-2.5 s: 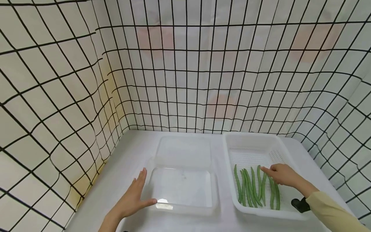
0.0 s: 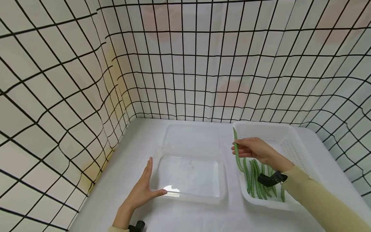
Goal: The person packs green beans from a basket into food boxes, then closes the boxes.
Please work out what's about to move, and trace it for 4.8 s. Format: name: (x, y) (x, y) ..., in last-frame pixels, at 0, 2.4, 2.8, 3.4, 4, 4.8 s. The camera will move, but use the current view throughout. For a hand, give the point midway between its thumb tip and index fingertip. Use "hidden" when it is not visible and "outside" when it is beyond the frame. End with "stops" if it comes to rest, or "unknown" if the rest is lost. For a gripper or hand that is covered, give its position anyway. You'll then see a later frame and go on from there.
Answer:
green bean: (237, 151) (165, 173) stops
green bean: (282, 191) (282, 181) (281, 180) (275, 169) (220, 153) (180, 170)
right hand: (236, 144) (283, 174) (283, 177) (274, 163) (220, 149) (182, 167)

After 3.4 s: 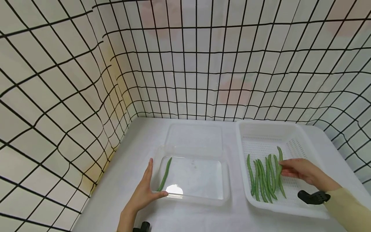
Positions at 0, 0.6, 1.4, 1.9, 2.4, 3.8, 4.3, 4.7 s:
green bean: (280, 171) (222, 155) (182, 172) (174, 178) stops
right hand: (279, 164) (223, 150) (183, 169) (191, 168) (227, 147) (277, 176) (277, 176) (274, 167)

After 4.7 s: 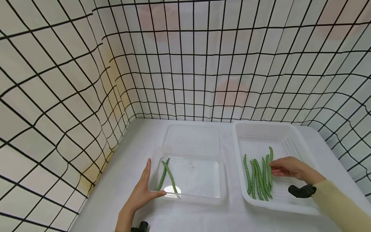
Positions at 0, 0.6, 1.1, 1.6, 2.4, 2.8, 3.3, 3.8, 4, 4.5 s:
green bean: (270, 167) (240, 154) (198, 161) (187, 171) (184, 175) stops
green bean: (267, 171) (267, 171) (267, 171) (267, 171) (267, 171) (267, 171) (272, 172) (268, 172) (271, 169) (260, 163)
right hand: (270, 166) (241, 153) (201, 159) (191, 170) (225, 151) (265, 157) (272, 176) (270, 175) (271, 170) (267, 174)

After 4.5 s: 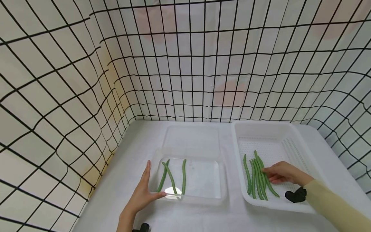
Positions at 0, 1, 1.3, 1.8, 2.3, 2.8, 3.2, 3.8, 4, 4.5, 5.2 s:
green bean: (266, 179) (262, 167) (247, 158) (205, 162) (191, 171) (190, 176) stops
right hand: (267, 173) (261, 163) (248, 153) (208, 158) (193, 167) (207, 157) (242, 147) (268, 166) (268, 170) (262, 171) (262, 171)

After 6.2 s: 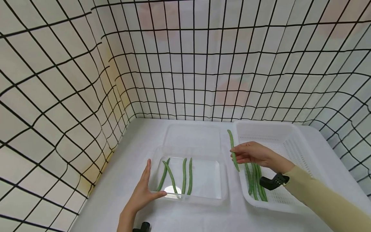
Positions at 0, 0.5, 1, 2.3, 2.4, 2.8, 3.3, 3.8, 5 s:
green bean: (233, 151) (198, 162) (196, 168) (197, 177) stops
green bean: (261, 180) (261, 180) (261, 180) (261, 180) (261, 180) (261, 180) (260, 180) (262, 177) (226, 157)
right hand: (234, 153) (199, 165) (199, 171) (258, 163) (261, 167) (262, 172) (260, 173) (262, 169) (226, 148)

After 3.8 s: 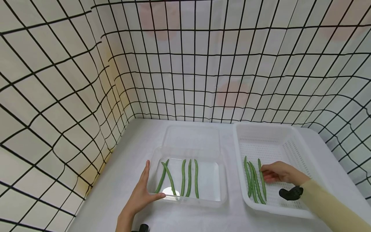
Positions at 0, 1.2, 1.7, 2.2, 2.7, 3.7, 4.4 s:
green bean: (262, 179) (226, 159) (203, 168) (191, 179) stops
right hand: (262, 172) (226, 150) (205, 159) (201, 164) (205, 161) (254, 156) (261, 175)

